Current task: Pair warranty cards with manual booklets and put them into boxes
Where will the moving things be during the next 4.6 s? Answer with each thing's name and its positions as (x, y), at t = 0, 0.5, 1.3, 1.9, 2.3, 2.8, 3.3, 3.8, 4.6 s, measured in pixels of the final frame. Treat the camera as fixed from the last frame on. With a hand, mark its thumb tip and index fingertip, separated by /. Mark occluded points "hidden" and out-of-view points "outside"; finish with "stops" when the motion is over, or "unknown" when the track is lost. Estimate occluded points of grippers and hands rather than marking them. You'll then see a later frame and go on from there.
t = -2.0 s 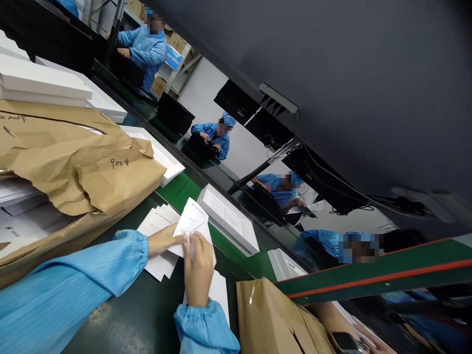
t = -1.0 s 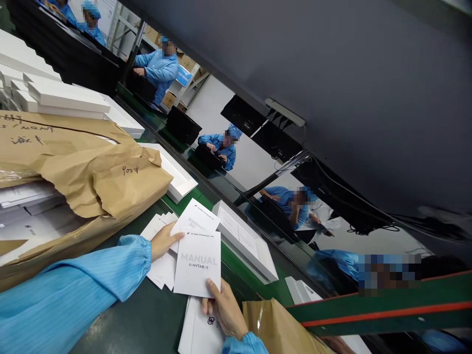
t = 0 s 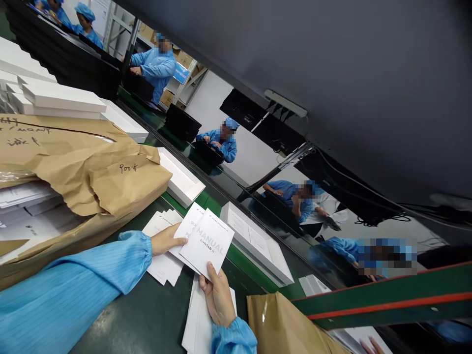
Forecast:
white warranty card: (190, 224) (191, 225) (190, 226) (202, 230) (211, 215) (204, 204) (198, 195) (217, 211) (217, 211)
white manual booklet: (207, 244) (207, 246) (208, 246) (219, 246) (238, 255) (237, 256) (231, 257) (232, 249) (240, 233)
left hand: (190, 241)/(196, 225) (188, 239)/(193, 223) (188, 238)/(193, 222) (191, 247)/(194, 240) (188, 215)/(191, 213) unknown
right hand: (209, 263)/(206, 253) (209, 264)/(207, 254) (204, 263)/(193, 265) (210, 264)/(200, 268) (219, 264)/(209, 269) (220, 261)/(211, 265) (218, 260)/(214, 262) (222, 262)/(222, 262) (221, 223)/(224, 221)

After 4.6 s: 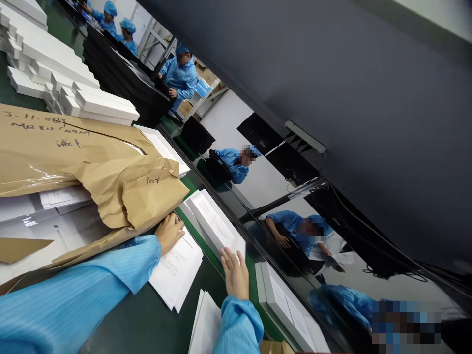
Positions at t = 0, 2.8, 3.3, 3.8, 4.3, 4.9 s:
white warranty card: (178, 266) (199, 255) (199, 256) (204, 259) (213, 267) (208, 254)
white manual booklet: (211, 325) hidden (270, 313) (264, 337) (225, 325) (234, 290)
left hand: (184, 232)/(183, 231) (198, 252)/(201, 243) (197, 251)/(201, 242) (201, 250)/(205, 241) (207, 278)/(214, 261) (206, 263)/(210, 246)

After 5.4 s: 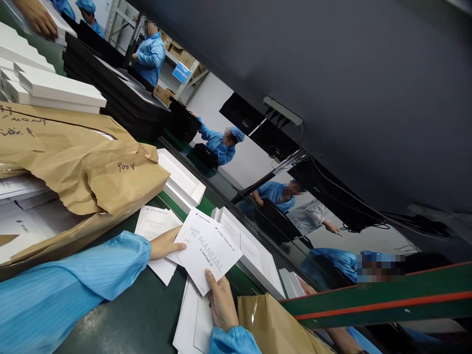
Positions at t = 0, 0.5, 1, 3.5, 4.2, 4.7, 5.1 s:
white warranty card: (189, 231) (187, 227) (189, 231) hidden (196, 195) stops
white manual booklet: (209, 257) (204, 247) (206, 248) (215, 251) (217, 217) (222, 218) (222, 218)
white warranty card: (156, 224) (156, 224) (156, 224) (156, 224) (156, 224) (156, 224) (159, 241)
stack of white warranty cards: (159, 258) (159, 258) (159, 258) (159, 258) (159, 258) (159, 258) (160, 246)
right hand: (210, 268)/(209, 254) (205, 267)/(199, 266) (206, 267)/(202, 264) (214, 264)/(213, 255) (224, 231)/(227, 230) (223, 234)/(226, 232) (162, 269)/(164, 255)

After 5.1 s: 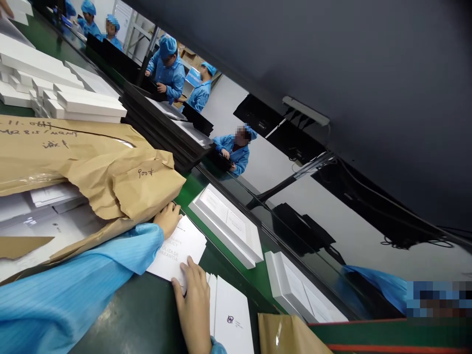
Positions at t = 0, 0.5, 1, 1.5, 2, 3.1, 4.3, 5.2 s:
white warranty card: (177, 251) (178, 251) (190, 247) (191, 257) (214, 250) (204, 243) stops
white manual booklet: (232, 319) (232, 319) (232, 319) (245, 319) (228, 285) (227, 268) stops
stack of white warranty cards: (177, 255) (179, 255) (180, 244) stops
left hand: (182, 214)/(183, 208) (193, 210)/(198, 212) (200, 225)/(199, 222) (202, 234)/(201, 230) (221, 256)/(224, 250) (206, 266)/(211, 252) (206, 261)/(211, 249) (205, 261)/(210, 249)
right hand: (179, 279)/(181, 264) (175, 283)/(181, 269) (235, 293)/(238, 279) (261, 299)/(265, 309) (221, 281)/(219, 272) (234, 276)/(231, 262) (224, 279)/(220, 267) (223, 282)/(219, 268)

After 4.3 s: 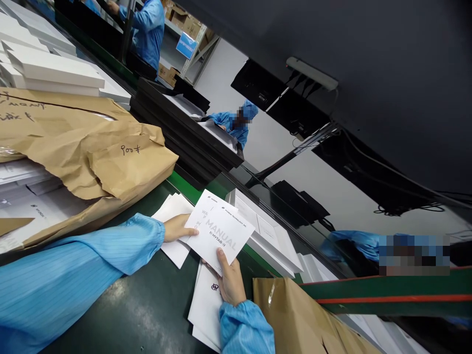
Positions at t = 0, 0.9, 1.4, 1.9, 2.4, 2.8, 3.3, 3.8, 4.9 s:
left hand: (201, 233)/(206, 223) (200, 234)/(206, 223) (200, 234)/(206, 223) (200, 233)/(206, 223) (199, 234)/(206, 222) (200, 233)/(206, 223) (201, 233)/(205, 234) (202, 223)/(203, 227) (202, 224)/(205, 230)
right hand: (220, 249)/(217, 239) (218, 252)/(215, 240) (219, 251)/(215, 240) (218, 250)/(214, 241) (218, 251)/(214, 240) (218, 250)/(212, 242) (220, 249)/(208, 251) (216, 251)/(205, 258) (215, 251)/(206, 254)

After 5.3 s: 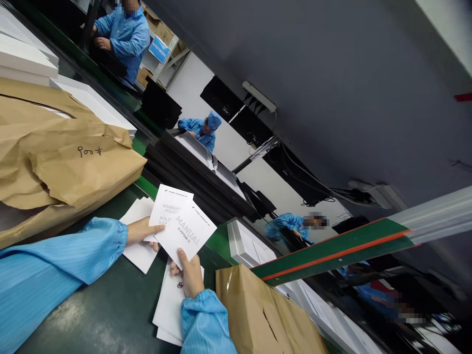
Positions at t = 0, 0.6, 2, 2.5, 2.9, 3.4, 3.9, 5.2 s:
left hand: (167, 226)/(169, 233) (168, 228)/(171, 231) (171, 238)/(172, 232) (172, 235)/(172, 231) stops

